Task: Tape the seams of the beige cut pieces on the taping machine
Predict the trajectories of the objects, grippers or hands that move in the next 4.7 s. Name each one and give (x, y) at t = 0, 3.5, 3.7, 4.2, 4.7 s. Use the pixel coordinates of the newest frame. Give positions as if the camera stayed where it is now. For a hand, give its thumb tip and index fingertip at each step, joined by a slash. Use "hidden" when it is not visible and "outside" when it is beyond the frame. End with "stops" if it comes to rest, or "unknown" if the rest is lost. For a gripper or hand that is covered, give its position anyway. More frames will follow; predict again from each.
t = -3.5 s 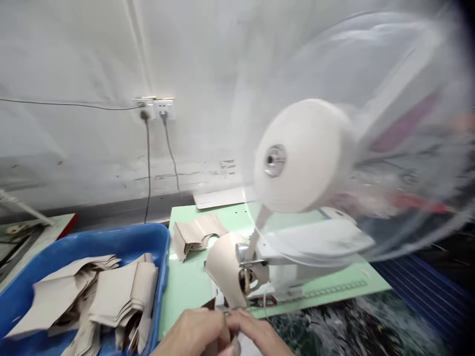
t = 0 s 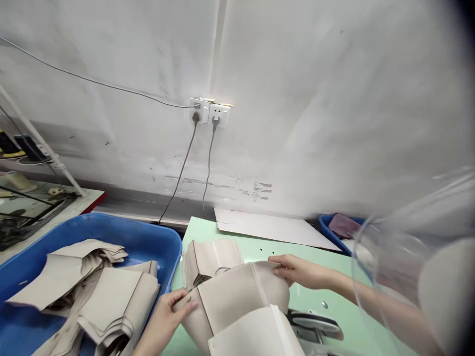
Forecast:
beige cut piece: (237, 294) (208, 256) stops
beige cut piece: (256, 336) (253, 274) (251, 278) (236, 271) (234, 289)
left hand: (198, 297)/(190, 311) (278, 251)/(266, 259) (279, 252)/(264, 260) (261, 269)/(260, 267) (192, 293)/(199, 292)

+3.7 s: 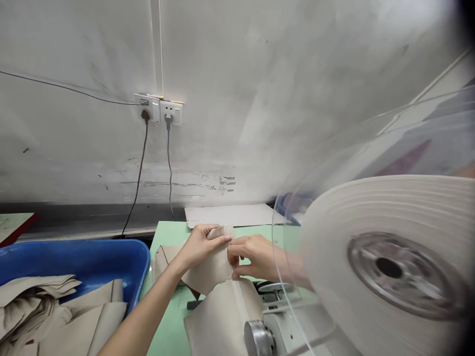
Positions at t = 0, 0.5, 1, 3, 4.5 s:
beige cut piece: (212, 265) (200, 263) (202, 281) (181, 269) (181, 269)
left hand: (232, 236)/(221, 246) (222, 254)/(221, 253) (160, 298)/(168, 295) outside unknown
right hand: (232, 273)/(236, 270) (231, 246)/(222, 242) (229, 251)/(233, 257) outside (128, 346)/(143, 323)

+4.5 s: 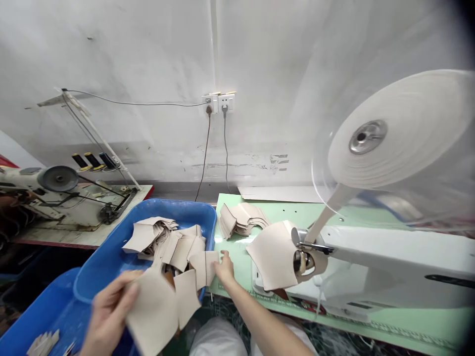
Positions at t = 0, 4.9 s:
beige cut piece: (275, 255) (270, 210)
beige cut piece: (157, 309) (277, 243)
left hand: (151, 278)/(157, 280) (286, 186)/(280, 194)
right hand: (213, 255)/(219, 249) (286, 215)/(289, 212)

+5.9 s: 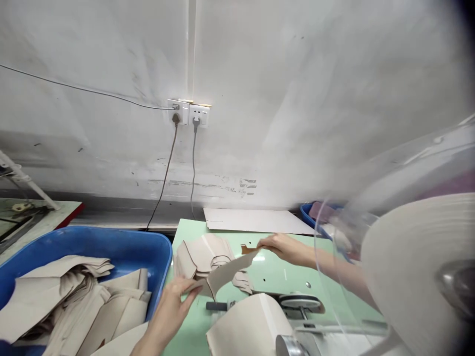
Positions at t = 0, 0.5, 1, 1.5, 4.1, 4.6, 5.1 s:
beige cut piece: (229, 272) (201, 259) stops
beige cut piece: (249, 326) (249, 326) (249, 326) (249, 326) (248, 260) (230, 255) (232, 288)
beige cut piece: (125, 344) (125, 344) outside hidden (240, 331) stops
left hand: (200, 285)/(205, 290) (162, 259)/(159, 255) outside outside (269, 238)/(246, 236) (262, 241)/(249, 247) (202, 309)/(204, 315)
right hand: (264, 246)/(258, 253) (234, 230)/(229, 223) unknown

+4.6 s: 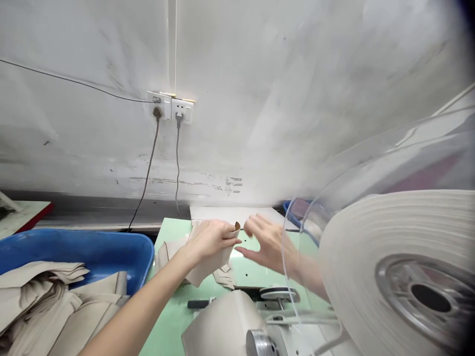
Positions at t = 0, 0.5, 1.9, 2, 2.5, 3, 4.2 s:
beige cut piece: (210, 252) (212, 284) (184, 261) stops
beige cut piece: hidden hidden outside outside outside (135, 352) outside
left hand: (241, 237)/(229, 243) (182, 308)/(183, 313) outside outside outside (131, 325)/(131, 331) unknown
right hand: (237, 248)/(238, 240) (236, 249)/(237, 245) outside outside/(112, 355) (150, 323)/(151, 316) unknown

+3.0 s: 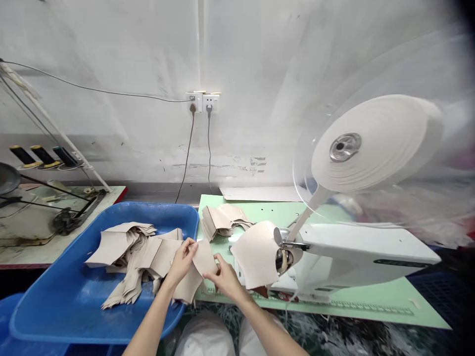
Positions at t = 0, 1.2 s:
beige cut piece: (203, 259) (244, 323)

